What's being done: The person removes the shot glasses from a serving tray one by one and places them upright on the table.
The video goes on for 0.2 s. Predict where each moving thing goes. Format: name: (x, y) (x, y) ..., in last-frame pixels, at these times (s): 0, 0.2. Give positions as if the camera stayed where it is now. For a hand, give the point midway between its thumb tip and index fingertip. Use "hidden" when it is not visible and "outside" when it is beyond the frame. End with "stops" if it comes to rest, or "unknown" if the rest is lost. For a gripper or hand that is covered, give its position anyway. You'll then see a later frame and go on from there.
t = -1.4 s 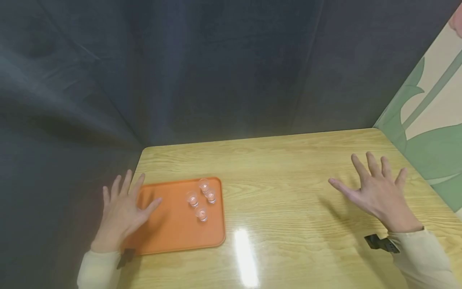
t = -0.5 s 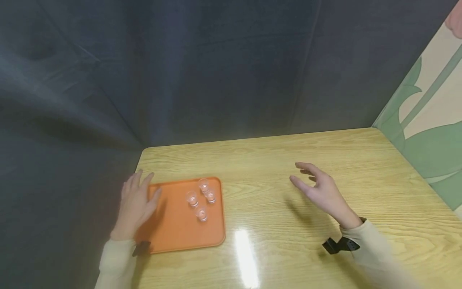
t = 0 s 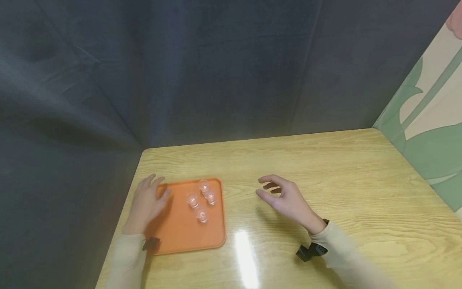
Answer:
right hand: (262, 187) (248, 195)

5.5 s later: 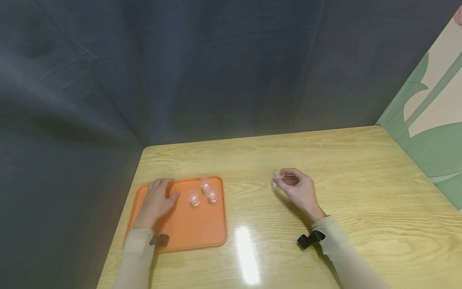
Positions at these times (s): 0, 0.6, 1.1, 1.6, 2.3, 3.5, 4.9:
clear shot glass: (277, 179) (301, 171) (321, 165) (330, 164) (331, 164) hidden (330, 164)
right hand: (283, 176) (308, 168) (329, 160) (339, 160) (339, 160) (306, 160) (248, 188)

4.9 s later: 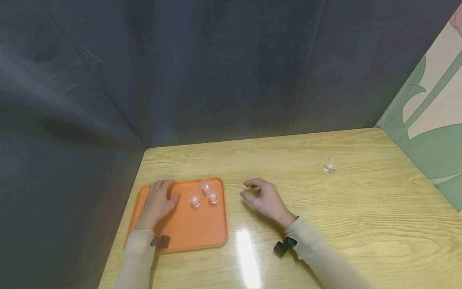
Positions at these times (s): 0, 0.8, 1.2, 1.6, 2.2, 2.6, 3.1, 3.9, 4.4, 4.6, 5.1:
clear shot glass: (213, 197) (213, 197) (213, 197) (212, 196) (211, 194) (211, 195) (210, 194) (217, 194) (223, 192) (227, 191) (235, 191)
right hand: (248, 189) (228, 199) (220, 198) (218, 196) (215, 195) (215, 196) (215, 196) (221, 195) (226, 191) (228, 191) (238, 190)

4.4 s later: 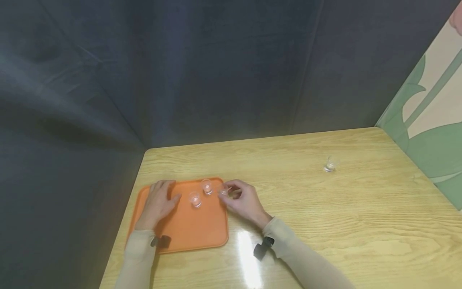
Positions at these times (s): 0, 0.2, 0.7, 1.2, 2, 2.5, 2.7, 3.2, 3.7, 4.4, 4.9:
clear shot glass: (224, 192) (227, 191) (235, 190) (245, 190) (264, 187) (278, 185) (285, 183) (302, 176) (318, 166) (352, 154) (346, 162)
right hand: (227, 191) (229, 191) (238, 190) (248, 188) (268, 183) (282, 182) (289, 179) (309, 171) (326, 162) (362, 150) (352, 159)

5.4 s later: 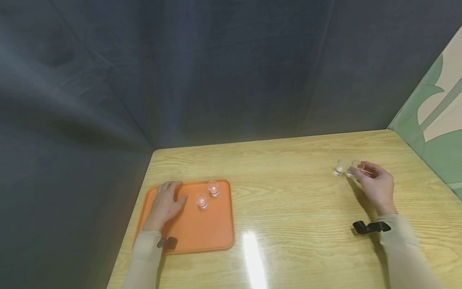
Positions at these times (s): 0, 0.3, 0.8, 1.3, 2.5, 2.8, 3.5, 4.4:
right hand: (360, 166) (361, 166) (365, 159) (342, 160) (289, 187) (277, 192) (253, 199) (228, 202)

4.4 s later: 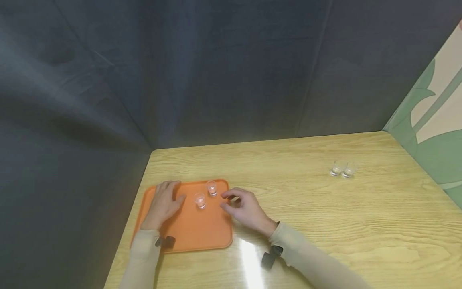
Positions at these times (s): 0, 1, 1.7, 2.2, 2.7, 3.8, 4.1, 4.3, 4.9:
clear shot glass: (201, 201) (201, 201) (200, 200) (201, 200) (205, 200) (218, 197) (228, 196) (236, 195) (256, 191)
right hand: (226, 202) (206, 200) (204, 199) (205, 200) (207, 199) (221, 199) (231, 194) (238, 192) (260, 187)

